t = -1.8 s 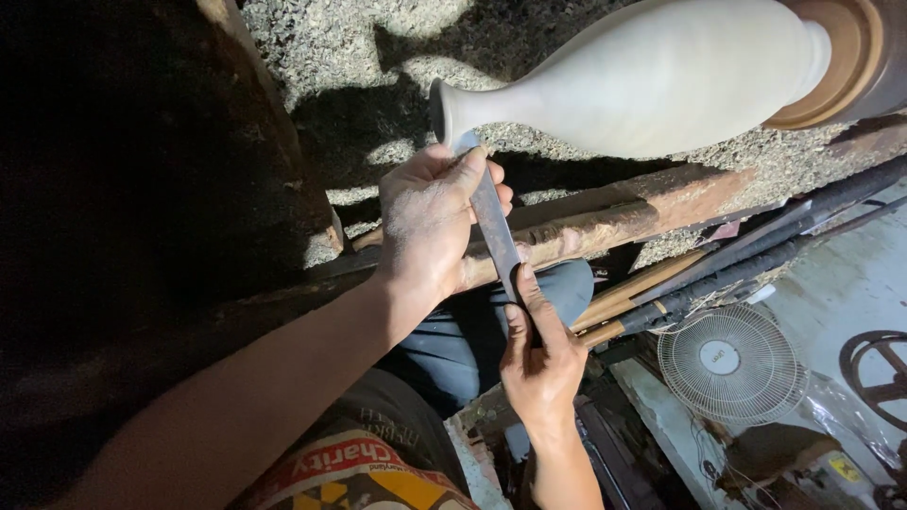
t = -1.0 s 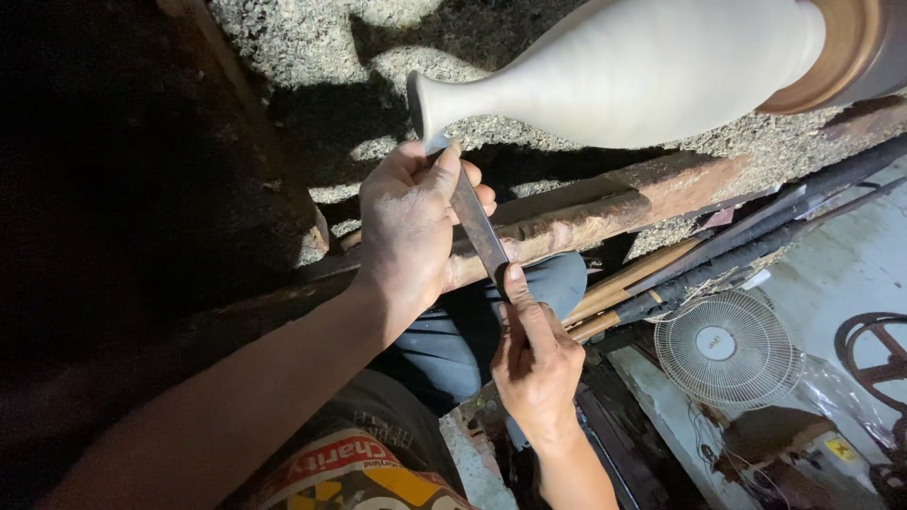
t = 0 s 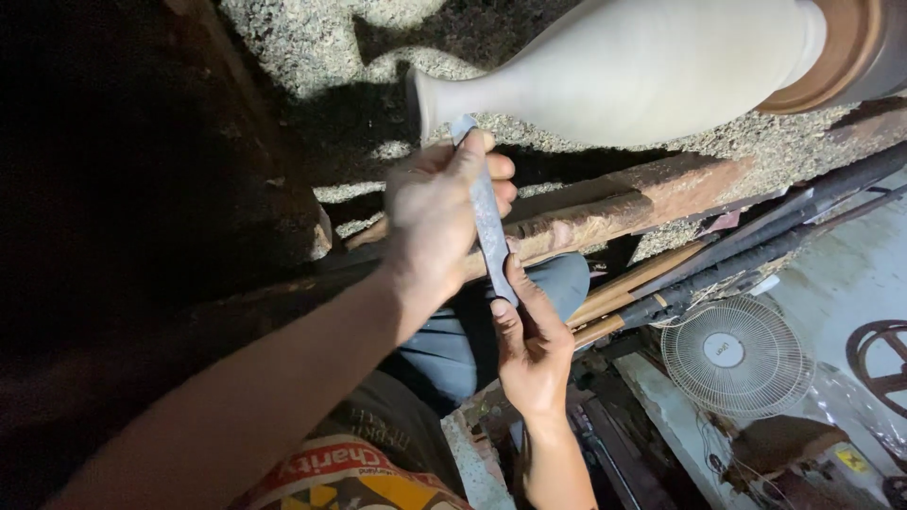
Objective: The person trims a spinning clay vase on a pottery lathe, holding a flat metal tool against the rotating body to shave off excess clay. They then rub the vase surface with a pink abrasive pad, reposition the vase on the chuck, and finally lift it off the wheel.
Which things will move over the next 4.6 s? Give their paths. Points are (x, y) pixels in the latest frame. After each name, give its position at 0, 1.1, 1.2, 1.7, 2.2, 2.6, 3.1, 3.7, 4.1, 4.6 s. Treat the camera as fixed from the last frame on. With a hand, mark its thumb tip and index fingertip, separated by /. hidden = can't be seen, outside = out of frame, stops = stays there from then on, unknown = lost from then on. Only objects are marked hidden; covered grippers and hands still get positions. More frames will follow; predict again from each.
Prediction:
flat metal scraping tool: (488, 215) (478, 213) (478, 214) (479, 209) (485, 209) (492, 211) (483, 207) (476, 204) (472, 205) (468, 205)
left hand: (476, 137)/(494, 147) (478, 129)/(494, 154) (480, 128)/(497, 153) (487, 121)/(504, 146) (500, 118)/(517, 144) (512, 124)/(525, 146) (502, 118)/(518, 141) (488, 113)/(506, 139) (479, 113)/(497, 136) (467, 113)/(483, 137)
right hand: (497, 304)/(512, 265) (485, 304)/(501, 264) (484, 303)/(501, 263) (476, 300)/(496, 260) (474, 296)/(498, 257) (475, 295)/(498, 257) (474, 289)/(500, 253) stops

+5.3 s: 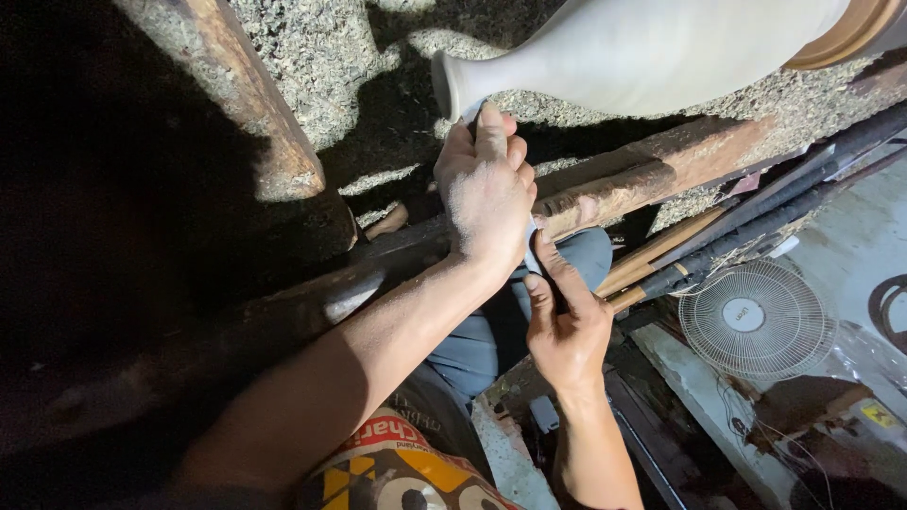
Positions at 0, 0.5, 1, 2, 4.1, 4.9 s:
flat metal scraping tool: (510, 198) (511, 197) (517, 196) (519, 196) hidden (723, 149)
pink abrasive pad: (745, 184) (745, 184) (745, 184) (745, 184) (757, 267) (457, 335)
left hand: (488, 107)/(509, 127) (498, 109)/(514, 130) (518, 109)/(533, 126) (521, 117)/(533, 134) (388, 380)/(250, 284) (459, 362)/(462, 323)
right hand: (528, 274)/(543, 237) (525, 280)/(538, 241) (525, 281)/(539, 241) (543, 285)/(556, 249) (770, 257)/(799, 261) (520, 321)/(523, 329)

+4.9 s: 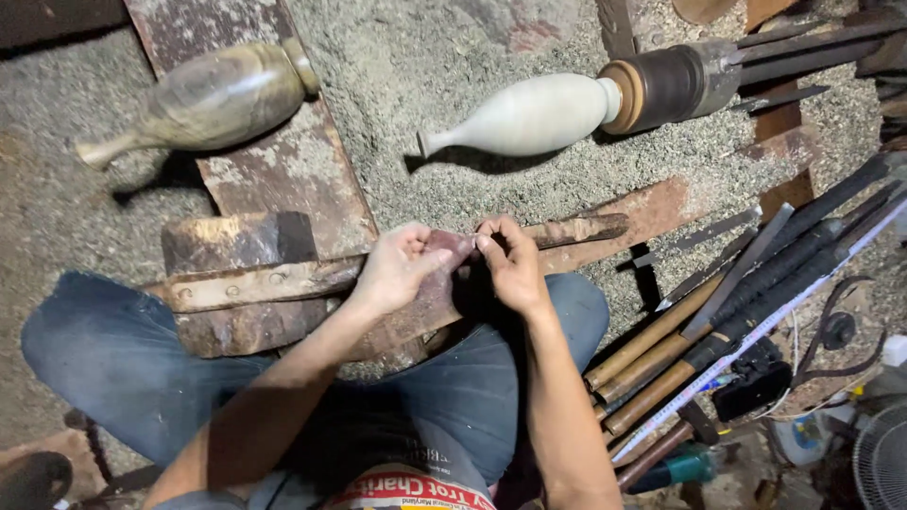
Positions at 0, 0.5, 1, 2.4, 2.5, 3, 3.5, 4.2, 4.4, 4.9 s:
pink abrasive pad: (448, 251) (440, 214) (429, 162) (421, 161) (421, 161) (443, 161) (439, 157) (427, 161) (428, 161) (410, 184)
left hand: (450, 257)/(451, 249) (393, 173)/(370, 133) (348, 150)/(331, 141) (351, 156)/(330, 138) (351, 158)/(329, 138) (349, 159)/(326, 142) (351, 156)/(329, 140) (359, 156)/(333, 141) (357, 157)/(330, 141) (375, 147)/(392, 165)
right hand: (479, 240)/(481, 242) (454, 205)/(450, 190) (447, 153)/(435, 135) (431, 155)/(428, 140) (430, 156)/(427, 141) (464, 150)/(456, 131) (453, 145)/(449, 127) (435, 150)/(431, 136) (438, 150)/(432, 134) (412, 165)/(398, 157)

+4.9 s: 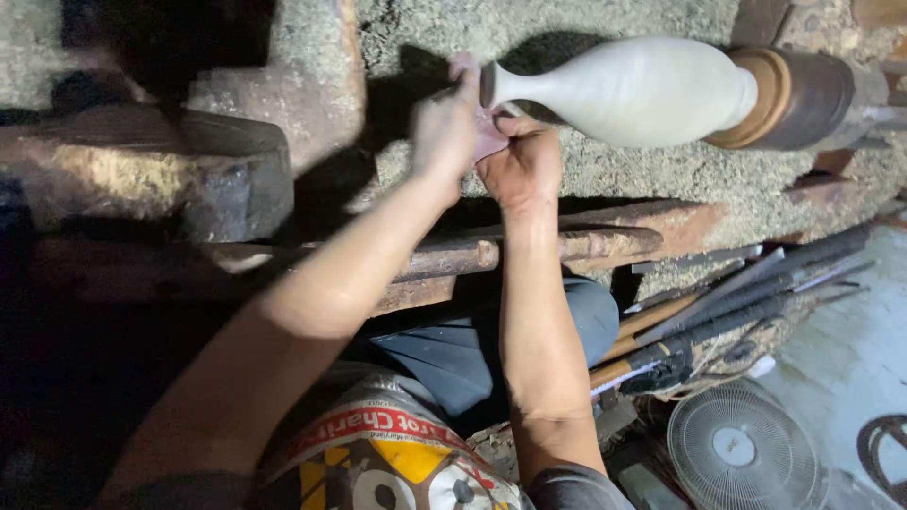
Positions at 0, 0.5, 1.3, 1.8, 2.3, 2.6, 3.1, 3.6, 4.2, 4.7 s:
pink abrasive pad: (485, 130) (486, 118) (517, 112) (518, 122) (602, 107) (679, 124) (746, 141) (716, 133) (664, 109) (679, 122)
left hand: (468, 67)/(476, 97) (478, 65)/(496, 82) (469, 25)/(469, 36) (507, 48)/(483, 24) (679, 182)/(703, 88) (705, 185)/(719, 77) (790, 219)/(797, 121) (782, 191)/(759, 88) (709, 171)/(695, 75) (725, 193)/(702, 78)
right hand: (507, 120)/(490, 92) (508, 124)/(501, 92) (544, 133)/(550, 104) (545, 127)/(539, 102) (569, 147)/(602, 102) (577, 148)/(620, 103) (647, 167)/(715, 133) (624, 180)/(668, 127) (566, 153)/(604, 98) (576, 152)/(619, 104)

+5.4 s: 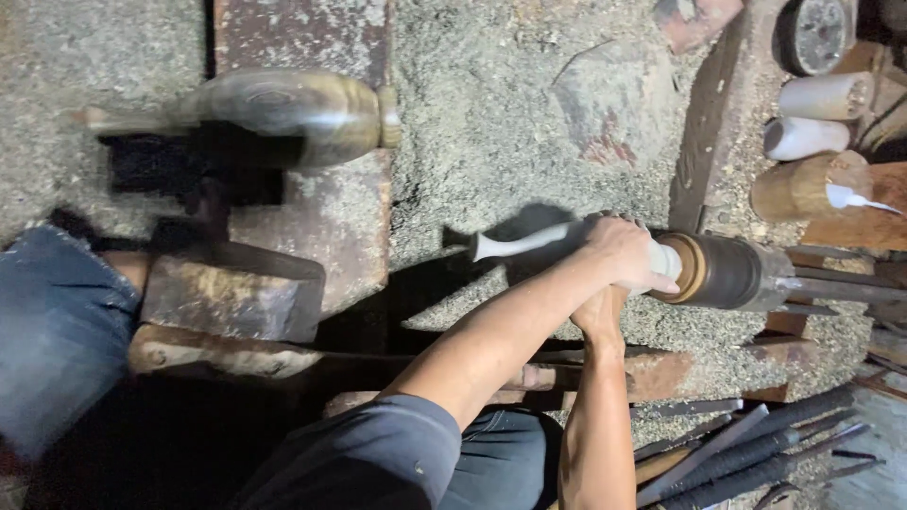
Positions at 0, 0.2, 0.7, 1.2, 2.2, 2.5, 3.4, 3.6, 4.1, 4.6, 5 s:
pink abrasive pad: (602, 241) (622, 241) (643, 256) (630, 306) (631, 282) (623, 284) (682, 304) (669, 250) (687, 266) (611, 223) (623, 244)
left hand: (678, 296)/(634, 258) (702, 307)/(651, 262) (703, 317)/(657, 270) (497, 336)/(508, 276) (487, 391)/(440, 339) (485, 394)/(444, 340) (552, 372)/(553, 307) (670, 332)/(686, 269) (683, 302)/(679, 243) (620, 268)/(585, 206) (649, 269)/(645, 204)
right hand: (555, 258)/(575, 231) (582, 266)/(602, 240) (605, 283)/(620, 255) (632, 318)/(637, 294) (638, 291)/(645, 255) (623, 296)/(628, 255) (667, 300)/(679, 282) (601, 271)/(652, 253) (594, 280)/(647, 254) (542, 263)/(588, 222) (621, 283)/(636, 265)

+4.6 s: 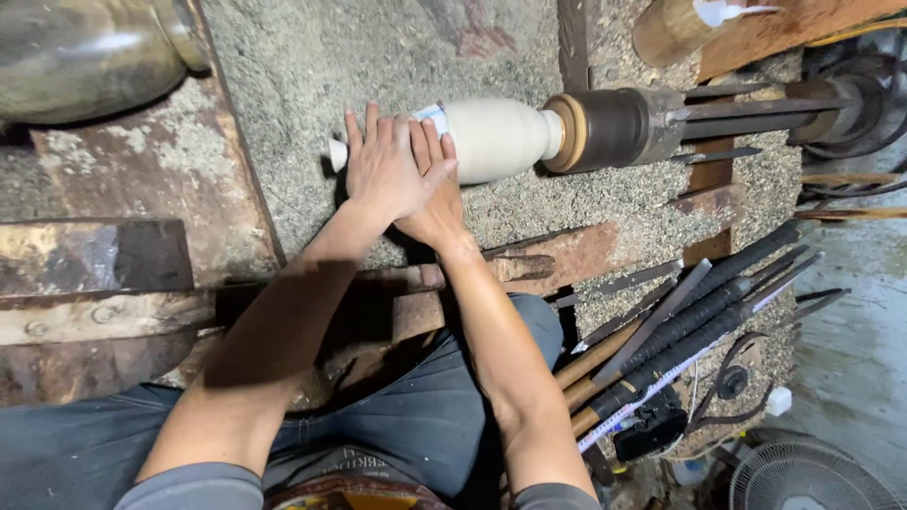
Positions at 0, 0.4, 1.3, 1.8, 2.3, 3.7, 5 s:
pink abrasive pad: (427, 125) (440, 140) (455, 145) (455, 180) (471, 174) (465, 167) (399, 183)
left hand: (454, 166)/(400, 118) (475, 155)/(445, 91) (494, 180)/(498, 126) (459, 190)/(489, 130) (483, 217)/(499, 119) (472, 181)/(476, 124) (420, 212)/(446, 127)
right hand: (379, 191)/(400, 130) (452, 179)/(457, 156) (436, 137)/(443, 124) (455, 178)/(463, 147) (459, 197)/(477, 158) (453, 193)/(470, 152) (406, 201)/(419, 165)

